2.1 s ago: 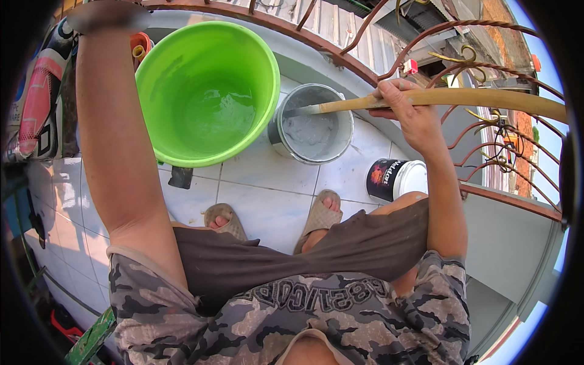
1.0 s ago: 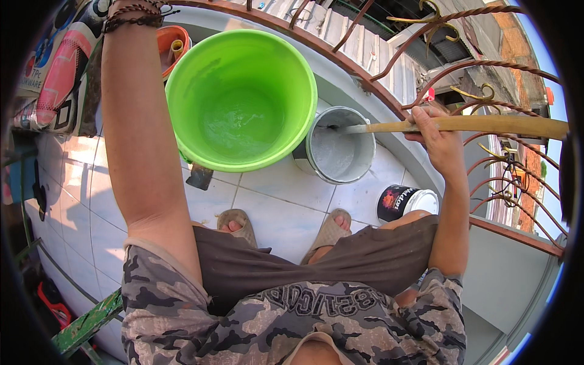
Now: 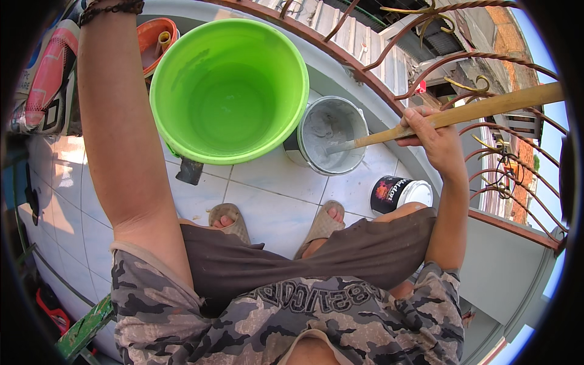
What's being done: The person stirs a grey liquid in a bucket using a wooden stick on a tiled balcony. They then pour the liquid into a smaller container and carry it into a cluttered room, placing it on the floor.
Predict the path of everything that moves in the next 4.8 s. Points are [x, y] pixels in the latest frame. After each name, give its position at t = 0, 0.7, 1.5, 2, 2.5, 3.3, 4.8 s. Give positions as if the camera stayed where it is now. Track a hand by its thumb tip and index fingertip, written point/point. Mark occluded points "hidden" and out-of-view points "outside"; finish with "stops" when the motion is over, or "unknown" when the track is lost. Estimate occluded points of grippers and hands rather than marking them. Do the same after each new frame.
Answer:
long wooden stirring stick: [442, 119] [440, 114] [442, 113] [444, 114] [452, 112] [445, 107] [451, 98]
right hand: [409, 110]/[402, 119] [410, 97]/[401, 105] [406, 100]/[396, 108] [405, 100]/[396, 106] [412, 96]/[402, 100] [408, 91]/[398, 100] [407, 94]/[402, 102]

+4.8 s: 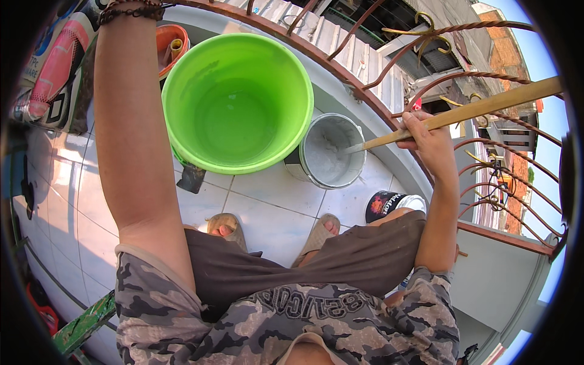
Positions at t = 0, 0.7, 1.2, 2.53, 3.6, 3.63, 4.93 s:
long wooden stirring stick: [445, 119] [437, 120] [445, 123] [446, 117] [426, 114] [427, 115] [448, 106]
right hand: [405, 115]/[400, 123] [407, 108]/[400, 116] [408, 113]/[402, 123] [384, 136]/[381, 134] [368, 137]/[363, 136] [371, 133]/[366, 132] [381, 127]/[377, 126]

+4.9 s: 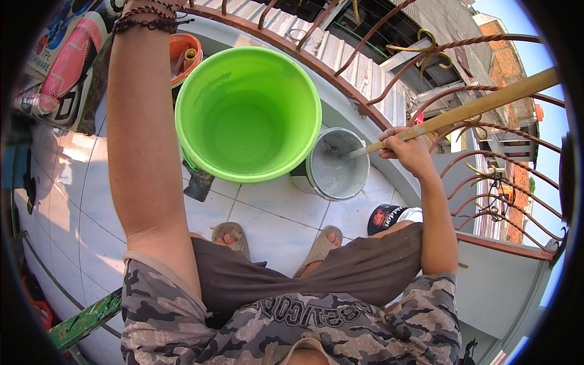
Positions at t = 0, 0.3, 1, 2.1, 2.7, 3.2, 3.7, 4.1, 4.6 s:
long wooden stirring stick: [447, 119] [437, 122] [437, 118] [434, 126] [445, 131] [441, 116] [432, 121] [433, 122] [434, 126]
right hand: [384, 140]/[380, 139] [380, 138]/[376, 137] [377, 150]/[375, 151] [370, 145]/[365, 145] [381, 144]/[376, 143] [379, 149]/[374, 150] [371, 151]/[366, 150] [370, 153]/[366, 152] [368, 149]/[363, 149]

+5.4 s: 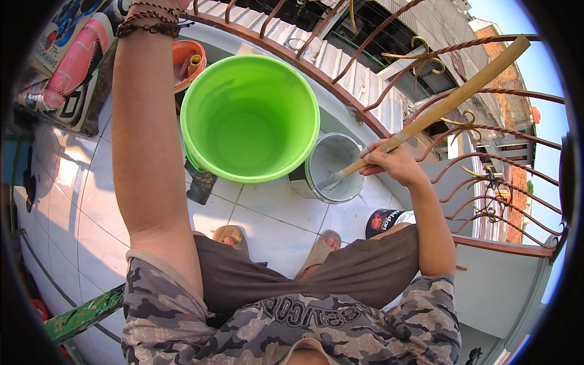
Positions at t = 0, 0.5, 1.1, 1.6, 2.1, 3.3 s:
long wooden stirring stick: [426, 119] [431, 128] [436, 122] [427, 117] [428, 125] [436, 136]
right hand: [370, 155]/[366, 154] [373, 145]/[369, 144] [377, 151]/[372, 150] [371, 150]/[368, 150] [374, 149]/[368, 149] [384, 146]/[379, 145]

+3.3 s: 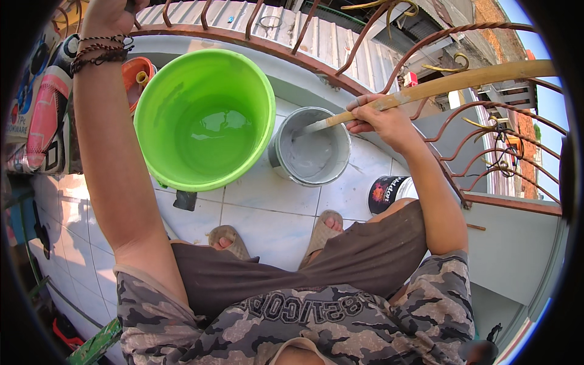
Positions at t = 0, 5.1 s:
long wooden stirring stick: [420, 91] [389, 101]
left hand: outside [100, 38]/[99, 46]
right hand: [357, 114]/[352, 114] [343, 121]/[338, 123]

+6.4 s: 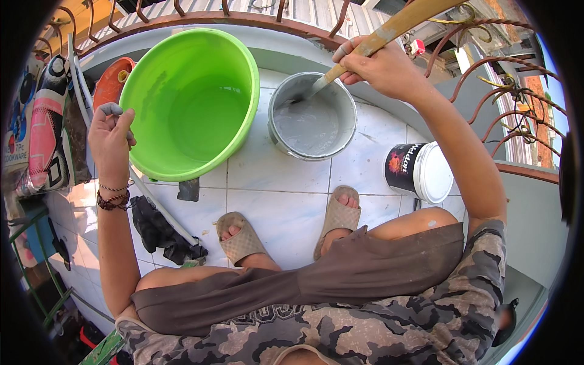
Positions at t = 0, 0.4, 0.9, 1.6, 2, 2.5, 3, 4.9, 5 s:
long wooden stirring stick: [381, 36] [361, 48] [371, 54] [378, 40] [379, 53] [382, 38] [398, 44] stops
left hand: [128, 107]/[121, 107] [132, 105]/[125, 105] [130, 107]/[124, 106] [131, 107]/[125, 104] [132, 108]/[126, 107] [135, 106]/[129, 107] [143, 101]/[136, 103] stops
right hand: [349, 61]/[341, 66] [330, 78]/[322, 85] [340, 84]/[335, 89] [329, 73]/[324, 78] [340, 92]/[333, 99] [346, 86]/[343, 93] [351, 87]/[344, 95] [345, 74]/[342, 78] [347, 81]/[344, 86]

